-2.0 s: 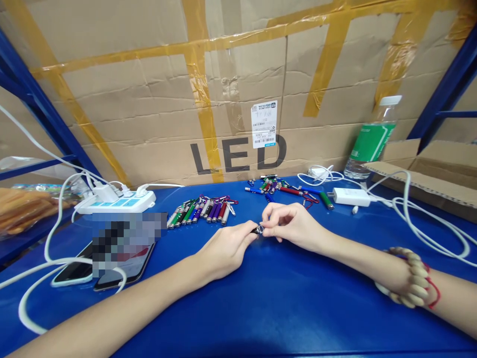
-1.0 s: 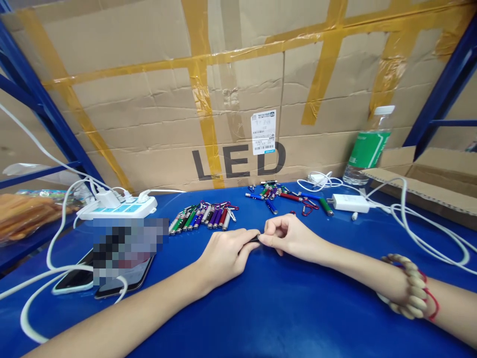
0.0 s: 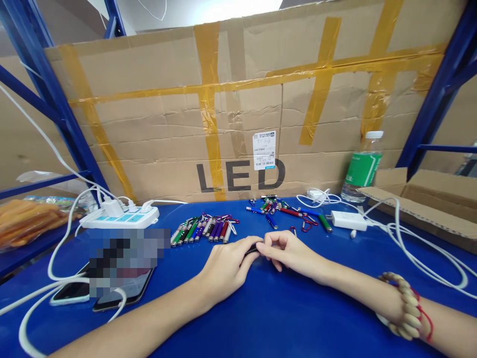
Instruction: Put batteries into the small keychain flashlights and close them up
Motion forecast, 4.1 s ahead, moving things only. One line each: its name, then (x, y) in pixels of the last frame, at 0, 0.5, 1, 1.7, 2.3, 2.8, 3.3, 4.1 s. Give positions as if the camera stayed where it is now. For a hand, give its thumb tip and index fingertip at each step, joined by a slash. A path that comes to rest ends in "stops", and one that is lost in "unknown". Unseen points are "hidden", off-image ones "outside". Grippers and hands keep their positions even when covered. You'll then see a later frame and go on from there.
left hand: (256, 252)/(265, 246) (256, 252)/(262, 250) (257, 253)/(261, 251) (254, 252)/(259, 248) (255, 252)/(259, 249) (255, 251)/(259, 247) (255, 250)/(256, 248) (256, 258)/(257, 261)
right hand: (254, 244)/(268, 258) (254, 246)/(268, 257) (254, 246)/(267, 255) (255, 246)/(264, 251) (256, 245)/(261, 248) (257, 246)/(262, 248) (257, 246)/(262, 248) (260, 265)/(269, 261)

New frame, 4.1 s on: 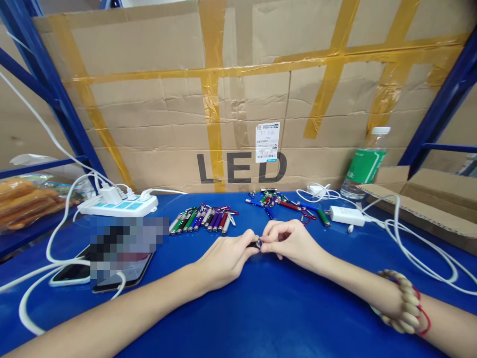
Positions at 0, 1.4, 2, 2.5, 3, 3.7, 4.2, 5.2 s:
small silver end cap: (259, 243) hidden (256, 235) (259, 241) (259, 241) (261, 245) (312, 326) (312, 326)
left hand: (254, 248)/(255, 250) (253, 239)/(265, 229) (251, 237)/(259, 235) (253, 243)/(261, 242) (253, 243)/(259, 244) (253, 246)/(261, 245) (254, 248)/(256, 255) (256, 240)/(255, 240)
right hand: (258, 254)/(268, 251) (254, 241)/(265, 244) (259, 240)/(259, 239) (260, 245)/(263, 247) (259, 243)/(263, 244) (256, 251)/(272, 252) (247, 246)/(257, 243) (329, 341)/(283, 311)

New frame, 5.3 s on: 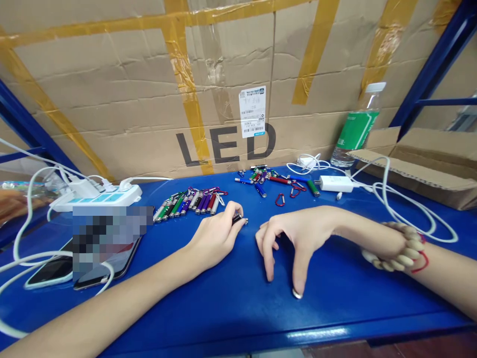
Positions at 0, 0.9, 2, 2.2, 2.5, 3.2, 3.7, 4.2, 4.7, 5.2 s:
black keychain flashlight: (237, 220) (231, 217) (233, 217) (229, 214) (232, 214) (235, 209) (238, 214) (239, 214) (233, 213) (234, 212)
small silver end cap: (297, 293) hidden (237, 216) (244, 222) (242, 220) (241, 224) (241, 224) (242, 223) (242, 223) hidden
left hand: (243, 218)/(242, 217) (239, 216)/(235, 219) (241, 220)/(240, 216) (237, 213)/(235, 211) (240, 214)/(241, 214) (235, 211)/(244, 207) (238, 214)/(245, 217) (239, 214)/(245, 218) (236, 213)/(243, 209) (238, 213)/(242, 212)
right hand: (295, 299)/(268, 283) (240, 251)/(239, 246) (242, 223)/(235, 222) (245, 211)/(239, 208) (246, 223)/(237, 220) (244, 228)/(239, 224) (244, 223)/(238, 223) stops

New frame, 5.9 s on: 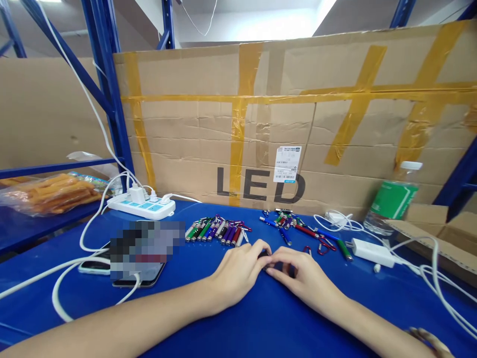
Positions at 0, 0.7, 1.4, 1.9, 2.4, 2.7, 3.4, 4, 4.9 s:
black keychain flashlight: (263, 255) (264, 255) (262, 253) (262, 256) (263, 257) (264, 258) (264, 255) (268, 259) (272, 270)
small silver end cap: hidden (268, 254) (269, 250) (265, 256) (264, 255) (265, 257) (269, 254) (273, 258) (277, 270)
left hand: (269, 255)/(270, 256) (271, 259)/(268, 254) (272, 262)/(265, 253) (272, 263)/(263, 253) (271, 264)/(262, 257) (270, 266)/(262, 259) (268, 262)/(270, 254) (267, 264)/(274, 261) (272, 277)/(278, 273)
right hand: (268, 268)/(260, 267) (269, 257)/(264, 254) (271, 255)/(268, 246) (267, 259)/(265, 253) (265, 259)/(267, 255) (265, 259)/(267, 257) (273, 258)/(271, 253) (276, 262)/(276, 266) (272, 272)/(291, 285)

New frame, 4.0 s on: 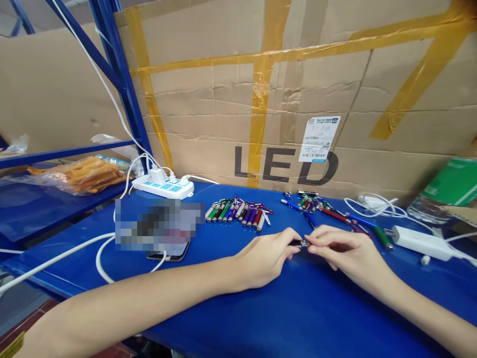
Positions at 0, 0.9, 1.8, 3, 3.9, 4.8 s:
black keychain flashlight: (297, 244) (301, 255) (295, 250) (287, 245) stops
small silver end cap: (303, 244) (308, 256) (304, 250) (298, 242) (297, 241) (296, 237)
left hand: (296, 249)/(303, 246) (300, 261)/(306, 258) (294, 253)/(299, 257) (293, 247)/(295, 242) (295, 247)/(299, 237) (294, 244)/(299, 232)
right hand: (307, 248)/(306, 252) (304, 258)/(323, 272) (302, 257)/(314, 258) (302, 246)/(294, 241) (314, 231)/(311, 217) (322, 222)/(330, 210)

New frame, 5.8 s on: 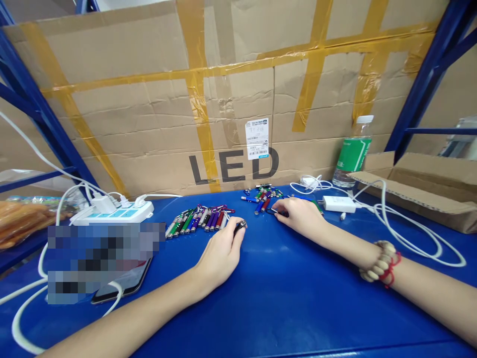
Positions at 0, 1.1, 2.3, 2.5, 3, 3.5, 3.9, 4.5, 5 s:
black keychain flashlight: (238, 229) (237, 232) (238, 234) (239, 237) (233, 233) (236, 236) (236, 236) (237, 239) (239, 230)
black carabiner clip: (277, 212) (257, 233) (256, 240) (257, 240) (251, 234) (255, 239) (256, 240) (254, 235) (255, 221)
left hand: (243, 228)/(246, 229) (245, 239)/(241, 234) (247, 233)/(244, 237) (248, 237)/(247, 241) (244, 228)/(239, 232) (246, 234)/(241, 237) (247, 233)/(243, 239) (248, 235)/(244, 242) (246, 230)/(245, 236)
right hand: (278, 213)/(274, 212) (258, 235)/(255, 231) (254, 242)/(254, 237) (254, 240)/(263, 246) (254, 234)/(239, 222) (251, 241)/(242, 225) (253, 242)/(246, 233) (253, 239)/(248, 237) (260, 226)/(247, 217)

